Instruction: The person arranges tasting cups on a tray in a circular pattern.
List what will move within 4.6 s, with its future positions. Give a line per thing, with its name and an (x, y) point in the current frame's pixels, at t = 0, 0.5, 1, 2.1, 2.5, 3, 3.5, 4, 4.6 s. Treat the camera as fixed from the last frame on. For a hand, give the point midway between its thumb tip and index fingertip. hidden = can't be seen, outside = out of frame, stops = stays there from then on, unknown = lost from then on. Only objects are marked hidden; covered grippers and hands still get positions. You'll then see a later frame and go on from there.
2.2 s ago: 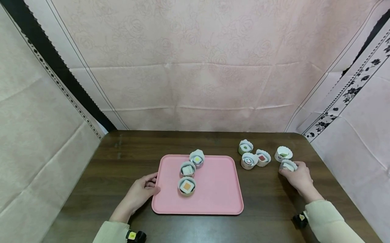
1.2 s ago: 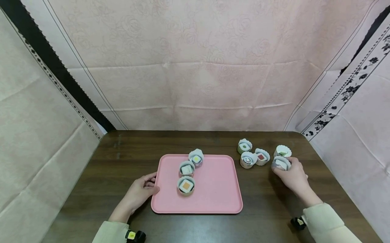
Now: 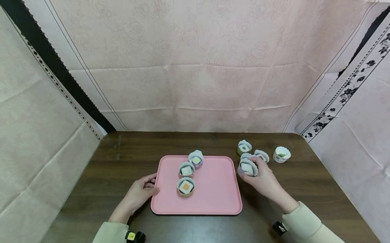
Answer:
paper cup with white square sushi: (248, 169) (232, 178) (222, 184) (215, 188) (214, 189) (212, 191) (204, 194) (200, 197) (198, 200)
right hand: (243, 167) (228, 177) (218, 185) (210, 190) (210, 191) (209, 193) (202, 196) (198, 200) (196, 202)

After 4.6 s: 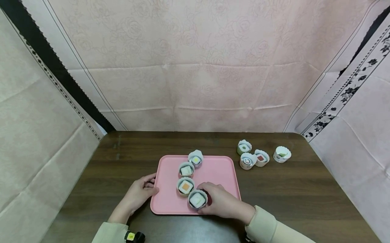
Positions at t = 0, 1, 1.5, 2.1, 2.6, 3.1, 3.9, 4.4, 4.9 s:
right hand: (195, 202) (203, 197) (229, 173) (257, 156) (261, 156) (260, 157) (258, 159) (260, 158) (263, 155)

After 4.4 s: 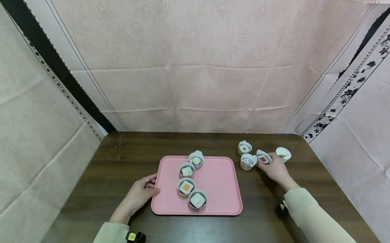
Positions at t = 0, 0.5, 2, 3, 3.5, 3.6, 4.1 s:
paper cup with red-centered sushi: (263, 159) (266, 156) (228, 164) (214, 167) (213, 165) stops
right hand: (260, 159) (263, 155) (224, 165) (210, 168) (211, 166) (211, 166) (213, 165)

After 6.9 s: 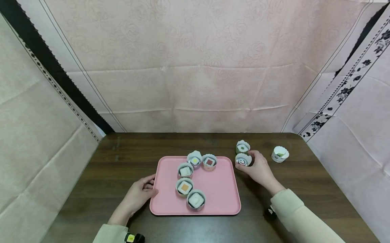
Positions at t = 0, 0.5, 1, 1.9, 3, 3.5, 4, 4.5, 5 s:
paper cup with swirl-patterned sushi: (243, 161) (243, 161) (242, 161) (245, 161) (233, 166) (226, 169) stops
right hand: (242, 158) (242, 160) (241, 161) (243, 161) (229, 166) (223, 170) stops

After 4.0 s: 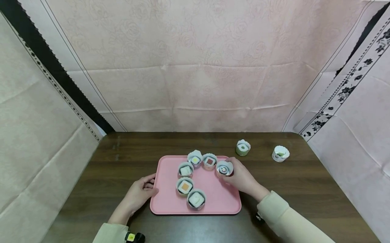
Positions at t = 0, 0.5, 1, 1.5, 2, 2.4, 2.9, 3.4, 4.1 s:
right hand: (221, 170) (221, 170) (221, 169) (224, 166) (244, 157) (268, 149) (278, 148) (277, 151) (272, 157)

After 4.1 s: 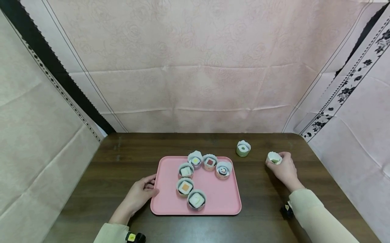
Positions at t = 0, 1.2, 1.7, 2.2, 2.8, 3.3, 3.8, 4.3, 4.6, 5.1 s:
white paper cup with green food: (274, 159) (245, 174) (237, 181) (232, 183) (230, 184) (228, 185) stops
right hand: (272, 158) (241, 173) (233, 181) (228, 183) (226, 183) (224, 184) (224, 184) (223, 183) (223, 181) (235, 161)

